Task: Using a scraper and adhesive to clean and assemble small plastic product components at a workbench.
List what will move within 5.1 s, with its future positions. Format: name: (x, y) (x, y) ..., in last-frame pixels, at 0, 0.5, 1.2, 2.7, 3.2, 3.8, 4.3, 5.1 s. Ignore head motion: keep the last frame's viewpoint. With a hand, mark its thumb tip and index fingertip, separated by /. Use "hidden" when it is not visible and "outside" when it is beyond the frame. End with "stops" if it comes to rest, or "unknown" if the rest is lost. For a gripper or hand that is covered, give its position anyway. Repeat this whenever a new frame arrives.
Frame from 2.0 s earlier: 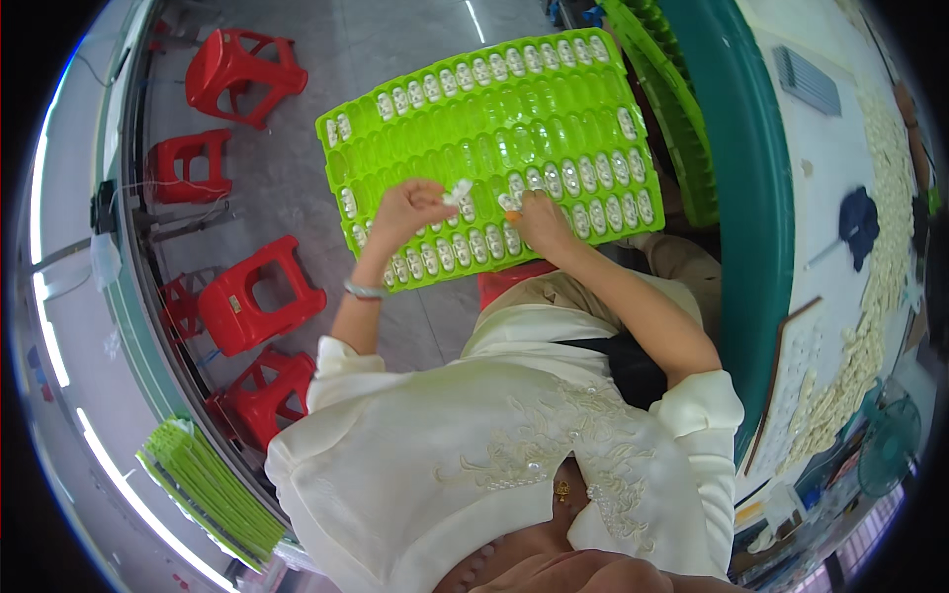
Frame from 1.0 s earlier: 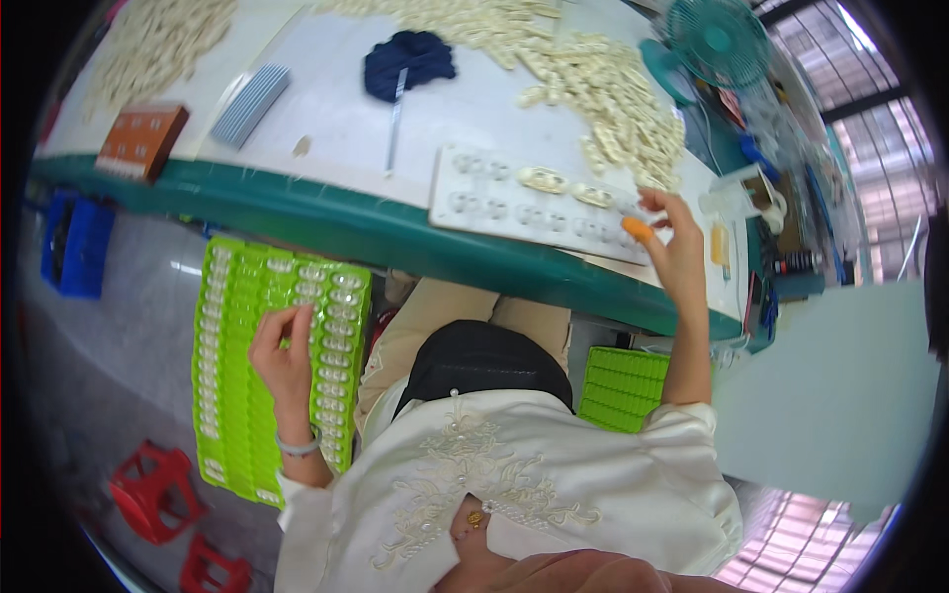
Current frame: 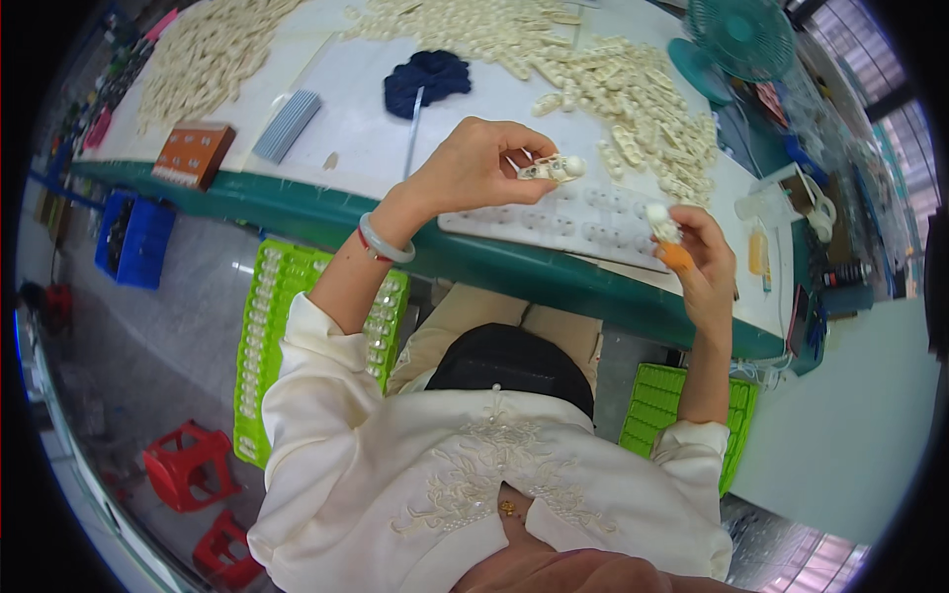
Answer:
cream oval plastic part: (550, 169) (244, 375) (304, 479) (294, 464) stops
cream oval plastic part: (663, 227) (388, 323) (342, 268) (337, 272) (359, 258) (364, 254) stops
left hand: (542, 188)/(547, 161) (252, 379)/(251, 370) (319, 484)/(322, 488) (327, 290)/(324, 292) (331, 279)/(319, 279) (325, 278)/(319, 280) (325, 280)/(320, 279) (352, 287)/(344, 284)
right hand: (658, 251)/(661, 220) (400, 328)/(392, 309) (348, 277)/(351, 262) (342, 283)/(347, 268) (365, 276)/(374, 259) (367, 272)/(376, 257) (361, 264)/(373, 257) (367, 264)/(376, 259)

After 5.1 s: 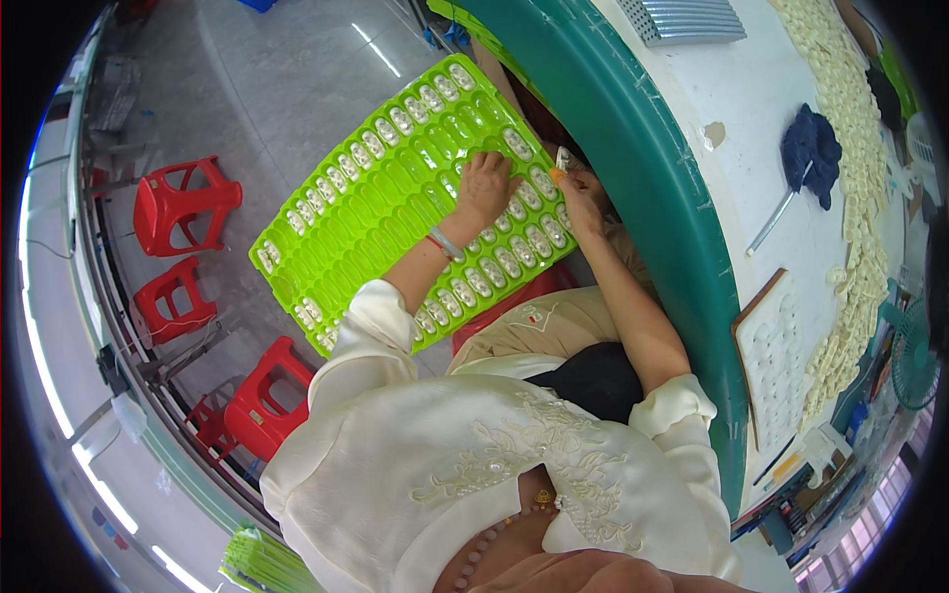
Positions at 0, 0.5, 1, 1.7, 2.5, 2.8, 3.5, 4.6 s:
cream oval plastic part: (562, 159) (561, 160) (519, 143) (534, 149) (513, 149) (514, 153) hidden hidden
heap of cream plastic parts: hidden hidden hidden hidden hidden hidden (912, 240) (819, 101)
left hand: (517, 182)/(510, 169) (517, 177)/(517, 170) (511, 174)/(497, 162) (499, 145)/(496, 139) (349, 306)/(335, 307) (366, 289)/(354, 287) (836, 322)/(856, 303) (837, 89)/(816, 43)
right hand: (553, 174)/(562, 175) (558, 177)/(562, 176) (518, 159)/(537, 150) (533, 168)/(550, 160) (532, 156)/(550, 143) (568, 206)/(571, 194) (745, 444)/(777, 430) (856, 363)/(866, 367)

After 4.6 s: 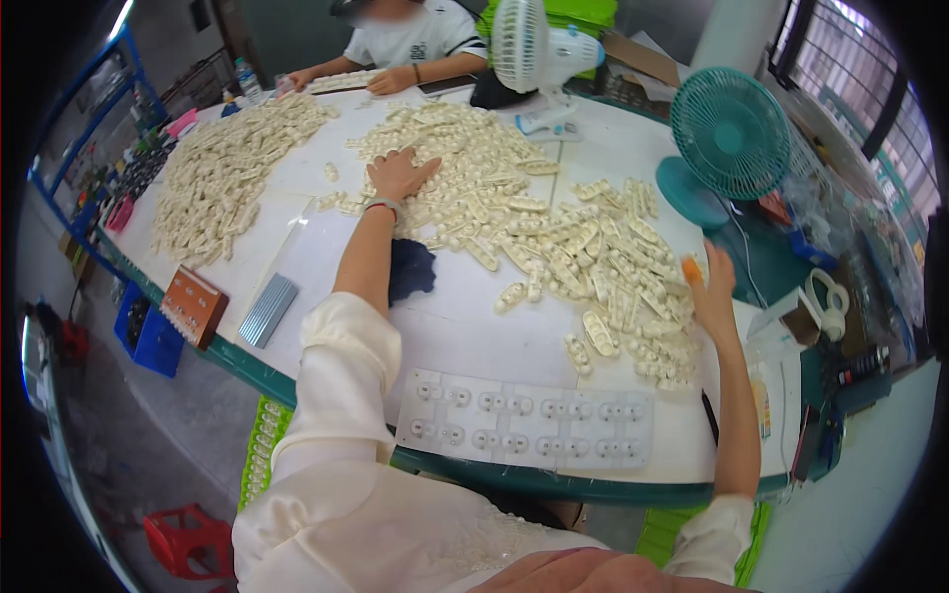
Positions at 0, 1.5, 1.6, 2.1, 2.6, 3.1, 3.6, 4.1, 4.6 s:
heap of cream plastic parts: (452, 185) (443, 243) (440, 239) (486, 261) (554, 259) (572, 279) (584, 306) stops
cream oval plastic part: hidden hidden hidden hidden hidden hidden (523, 329) (436, 390) (431, 390)
cream oval plastic part: hidden hidden hidden hidden hidden (576, 233) (554, 355) (503, 398) (500, 400)
left hand: (438, 166)/(410, 156) (341, 217)/(309, 174) (338, 224)/(307, 183) (441, 197)/(427, 173) (424, 249)/(419, 216) (513, 280)/(518, 232) (505, 334)/(514, 318) (425, 399)/(438, 377) (419, 401)/(428, 376)
right hand: (684, 265)/(707, 244) (485, 272)/(472, 220) (453, 269)/(433, 222) (455, 243)/(440, 217) (487, 302)/(473, 262) (582, 249)/(585, 226) (550, 369)/(548, 338) (527, 400)/(509, 379) (570, 347)/(577, 313)

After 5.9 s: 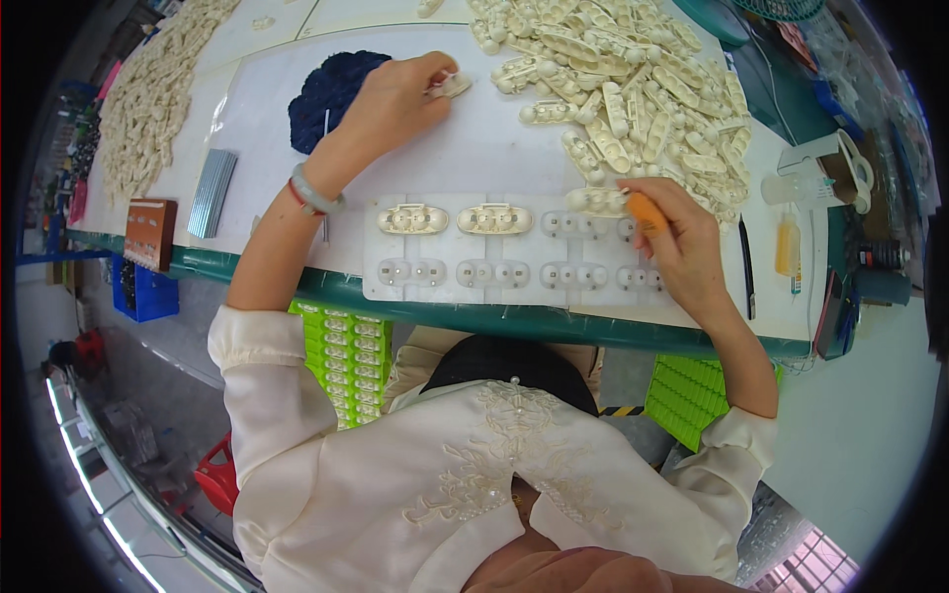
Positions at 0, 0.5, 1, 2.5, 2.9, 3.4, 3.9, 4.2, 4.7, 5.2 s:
cream oval plastic part: (599, 200) (570, 223) stops
cream oval plastic part: (448, 85) (430, 263) (413, 272) (403, 273) stops
cream oval plastic part: hidden (565, 148) (476, 264) hidden hidden hidden hidden hidden (484, 274) (484, 274)
cream oval plastic part: hidden hidden hidden (664, 215) (640, 228) stops
cream oval plastic part: hidden hidden hidden hidden hidden (661, 205) (637, 275) stops
clear glue bottle with green needle tip: (796, 190) (796, 190) (796, 190) (796, 190) (796, 190) (796, 190) (796, 190) (796, 190) (793, 175) (816, 286)
left hand: (438, 98)/(444, 73) (411, 287)/(428, 257) (405, 296)/(419, 271) (553, 294)/(575, 264) (565, 301)/(584, 270) (518, 278)/(534, 239) (549, 307)/(574, 272) (542, 313)/(564, 290) (441, 300)/(446, 279) (389, 296)/(312, 227)
right hand: (622, 221)/(614, 199) (574, 166)/(575, 143) (509, 292)/(488, 259) (661, 233)/(659, 205) (628, 198)/(633, 165) (673, 219)/(661, 188) (645, 281)/(651, 258) (763, 242)/(783, 226) (768, 186)/(787, 179) (843, 312)/(809, 237)

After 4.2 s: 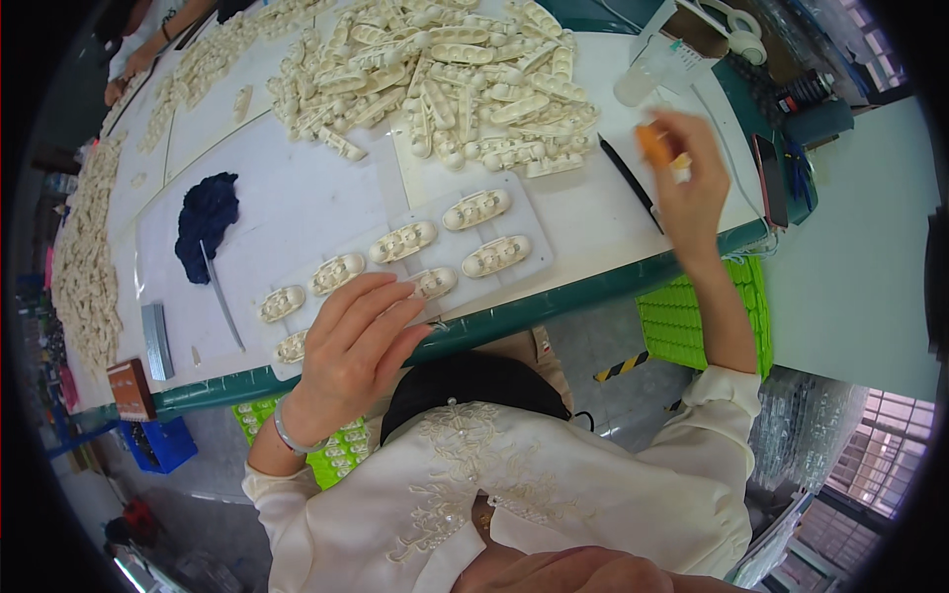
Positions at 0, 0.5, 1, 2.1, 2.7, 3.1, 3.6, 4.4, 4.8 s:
clear glue bottle with green needle tip: (649, 74) (662, 64) (710, 163) (645, 147) (663, 150) (531, 187) (340, 263) (343, 255) (331, 265)
left hand: (416, 331)/(416, 305) (329, 355)/(313, 339) (299, 366)/(221, 336) (470, 252)/(485, 207) (227, 334)/(206, 321) (271, 341)/(223, 316) (267, 335)/(227, 314) unknown
right hand: (636, 149)/(649, 120) (638, 89)/(659, 72) (754, 176)/(674, 116) (671, 159)/(650, 146) (706, 157)/(659, 117) (544, 201)/(535, 132) (321, 286)/(310, 225) (324, 279)/(314, 222) (317, 295)/(306, 238)

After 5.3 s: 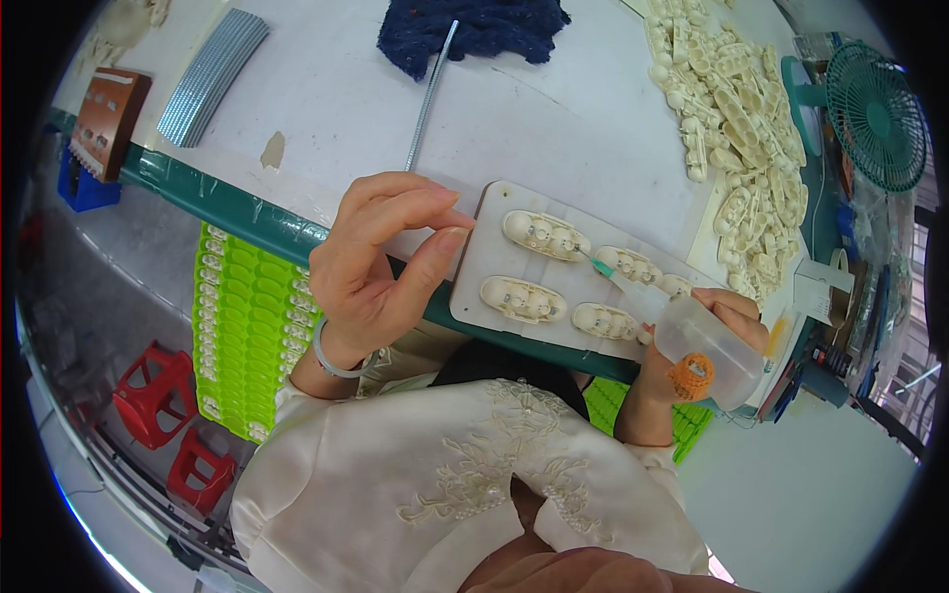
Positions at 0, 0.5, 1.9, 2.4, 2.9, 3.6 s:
clear glue bottle with green needle tip: (704, 347) (708, 353) (722, 366) (746, 379) stops
left hand: (448, 234)/(446, 200) (446, 234)/(441, 197) (406, 232)/(380, 176) (593, 297)/(634, 254) (586, 284)/(625, 251) (590, 286)/(631, 255)
right hand: (641, 311)/(711, 302) (691, 328)/(721, 313) (714, 337)/(727, 328) (747, 365)/(748, 350) (739, 353)/(745, 343) (744, 364)/(747, 347)

